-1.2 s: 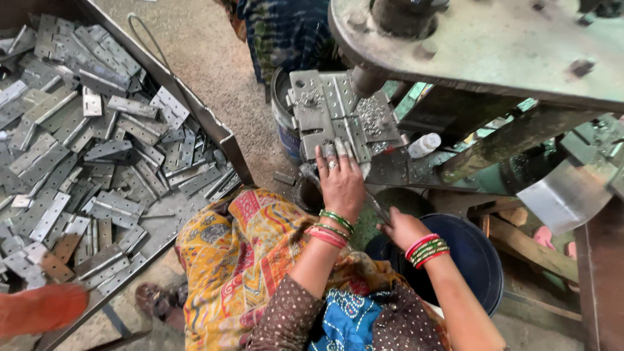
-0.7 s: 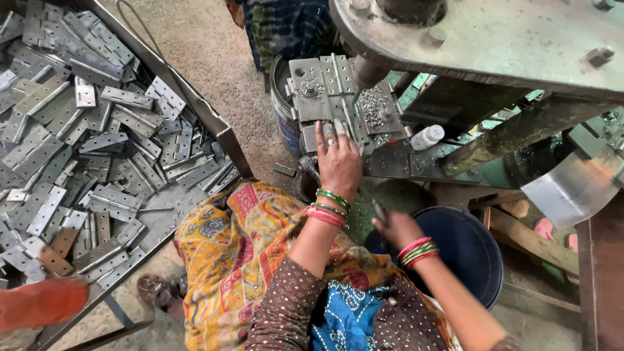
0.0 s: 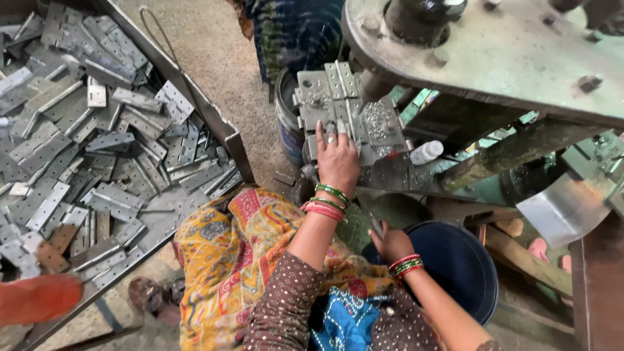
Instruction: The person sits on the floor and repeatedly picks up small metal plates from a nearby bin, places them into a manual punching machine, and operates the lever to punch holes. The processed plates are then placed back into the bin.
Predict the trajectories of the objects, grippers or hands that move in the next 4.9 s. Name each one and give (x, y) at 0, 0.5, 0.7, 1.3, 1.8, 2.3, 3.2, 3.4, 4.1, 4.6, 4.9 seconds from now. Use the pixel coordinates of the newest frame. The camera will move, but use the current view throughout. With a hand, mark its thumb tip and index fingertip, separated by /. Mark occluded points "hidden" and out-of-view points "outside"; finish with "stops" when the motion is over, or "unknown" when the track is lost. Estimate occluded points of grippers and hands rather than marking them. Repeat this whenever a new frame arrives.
metal machine lever: (373, 220) (374, 215) (375, 212) (373, 220) (391, 212) (390, 218) (379, 212) (376, 215) (369, 220) (368, 220) (380, 229)
steel hinge plate with holes: (349, 122) (346, 107) (347, 101) (348, 98) (358, 162) (333, 131) (353, 128) (354, 126) (351, 127) (350, 118) (350, 118)
left hand: (348, 148)/(344, 135) (343, 133)/(341, 121) (344, 134)/(341, 128) (344, 128)/(342, 123) (368, 179)/(365, 166) (363, 140)/(357, 128) (354, 146)/(346, 129) (355, 147)/(347, 132) (353, 151)/(345, 135) (360, 156)/(353, 139) (378, 212)/(381, 203)
right hand: (370, 232)/(382, 226) (373, 227)/(384, 223) (371, 228)/(383, 225) (368, 233)/(379, 229) (404, 199)/(409, 196) (406, 203)/(410, 200) (385, 216)/(394, 215) (369, 226)/(384, 226) (364, 233)/(375, 225) (367, 227)/(378, 224) (379, 228)/(382, 219)

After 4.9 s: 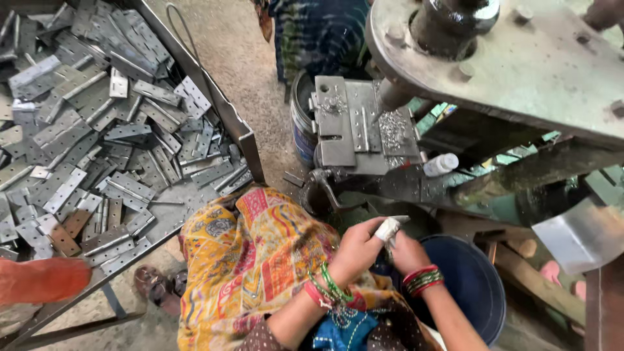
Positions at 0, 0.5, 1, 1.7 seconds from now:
metal machine lever: (386, 239) (383, 231) (386, 223) (374, 236)
steel hinge plate with holes: (366, 130) (366, 130) (362, 116) (358, 107)
left hand: (387, 222)/(390, 213) (380, 204)/(373, 181) (362, 145)/(356, 135) (358, 149)/(359, 135)
right hand: (385, 238)/(389, 229) (377, 241)/(387, 237) (381, 237)/(395, 233) (372, 245)/(385, 238)

